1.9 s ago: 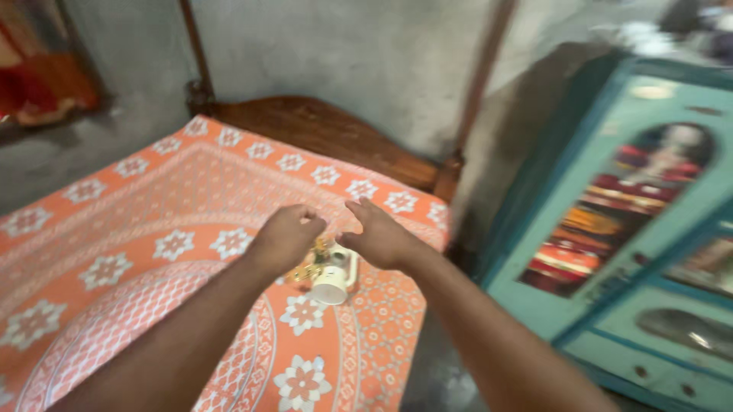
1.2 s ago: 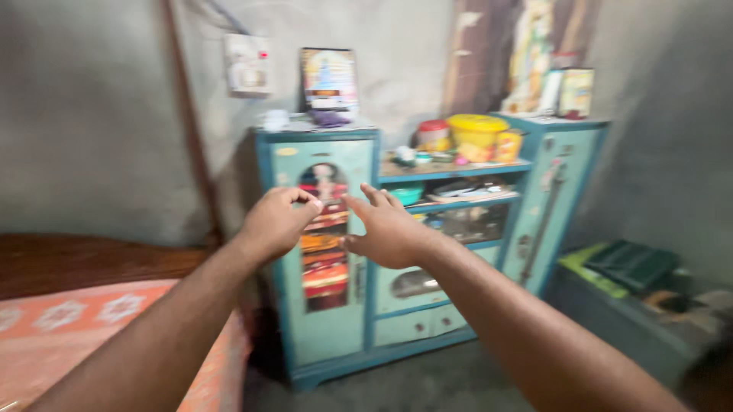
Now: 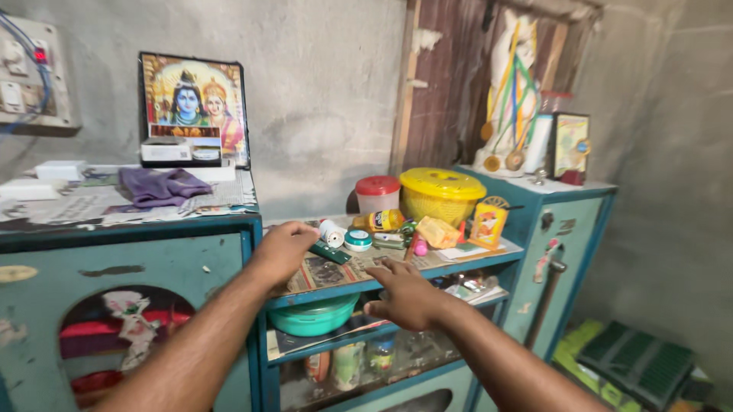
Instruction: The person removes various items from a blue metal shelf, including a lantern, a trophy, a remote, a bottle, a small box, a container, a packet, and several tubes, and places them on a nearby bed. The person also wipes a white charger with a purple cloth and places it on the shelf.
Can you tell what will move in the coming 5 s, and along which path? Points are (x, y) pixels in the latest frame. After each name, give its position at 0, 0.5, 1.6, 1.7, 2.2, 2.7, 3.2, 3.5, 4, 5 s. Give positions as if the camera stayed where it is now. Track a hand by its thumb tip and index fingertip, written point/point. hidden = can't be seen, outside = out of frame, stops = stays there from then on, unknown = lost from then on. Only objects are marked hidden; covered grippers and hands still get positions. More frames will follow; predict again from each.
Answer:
dark green tube with gold cap: (329, 252) (335, 250) (380, 264) (382, 276) (397, 362) outside hidden hidden hidden hidden
left hand: (315, 234)/(316, 238) (318, 234)/(315, 234) (342, 245)/(341, 238) (341, 252)/(343, 246) (334, 326)/(342, 319) outside unknown
right hand: (369, 312)/(369, 267) (355, 277)/(353, 257) (409, 261)/(400, 263) (411, 282)/(403, 284) (439, 386)/(429, 379) outside unknown

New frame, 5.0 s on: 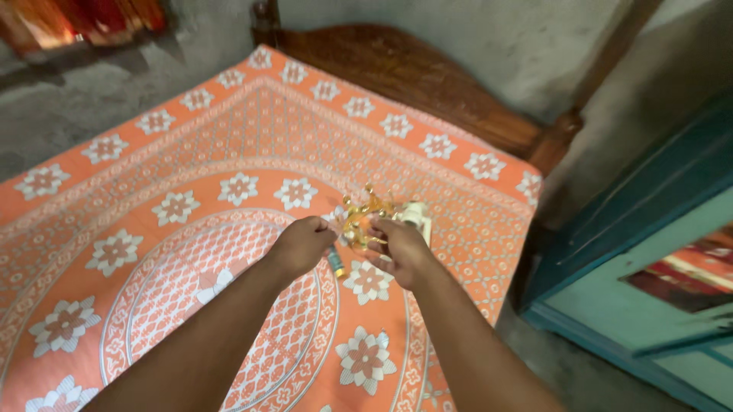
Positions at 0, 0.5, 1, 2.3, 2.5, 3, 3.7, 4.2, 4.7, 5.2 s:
left hand: (335, 232)/(335, 239) (560, 204)/(541, 209) unknown
right hand: (380, 222)/(372, 224) (689, 186)/(618, 172) unknown

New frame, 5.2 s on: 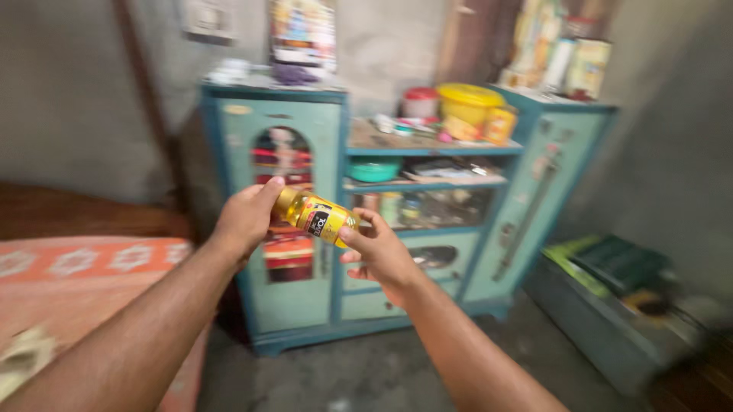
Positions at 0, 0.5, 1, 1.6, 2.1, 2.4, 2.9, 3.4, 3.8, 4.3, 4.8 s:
yellow oil bottle: (320, 217) outside outside outside outside stops
left hand: (277, 177)/(292, 197) outside outside outside outside outside outside (313, 193)/(319, 207) (399, 184)/(404, 190) (379, 141)/(381, 150) (373, 126)/(372, 131)
right hand: (342, 230)/(350, 214) outside outside outside outside outside outside (367, 219)/(367, 224) (430, 210)/(427, 214) (424, 154)/(422, 158) (399, 134)/(399, 139)

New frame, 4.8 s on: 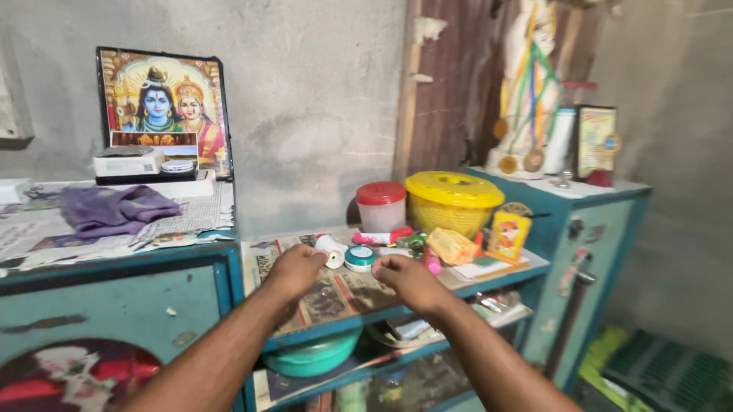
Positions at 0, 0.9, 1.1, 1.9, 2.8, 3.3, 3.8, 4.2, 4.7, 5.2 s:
white plug-in device with red end: (330, 250) (335, 237) (335, 235) outside hidden hidden hidden hidden hidden hidden
left hand: (324, 255)/(324, 260) (313, 230)/(311, 240) (302, 213)/(309, 223) outside/(303, 388) unknown
right hand: (375, 269)/(375, 275) (331, 259)/(343, 239) (340, 258)/(340, 228) outside unknown

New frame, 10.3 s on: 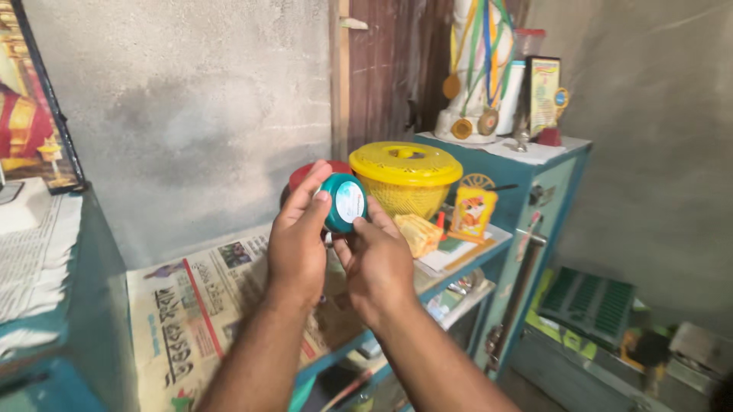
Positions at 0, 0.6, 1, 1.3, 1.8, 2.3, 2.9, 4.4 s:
small round jar with teal lid: (342, 203) outside hidden hidden hidden hidden hidden hidden
left hand: (321, 196)/(326, 171) outside/(262, 378) unknown
right hand: (360, 218)/(358, 190) outside/(361, 376) unknown

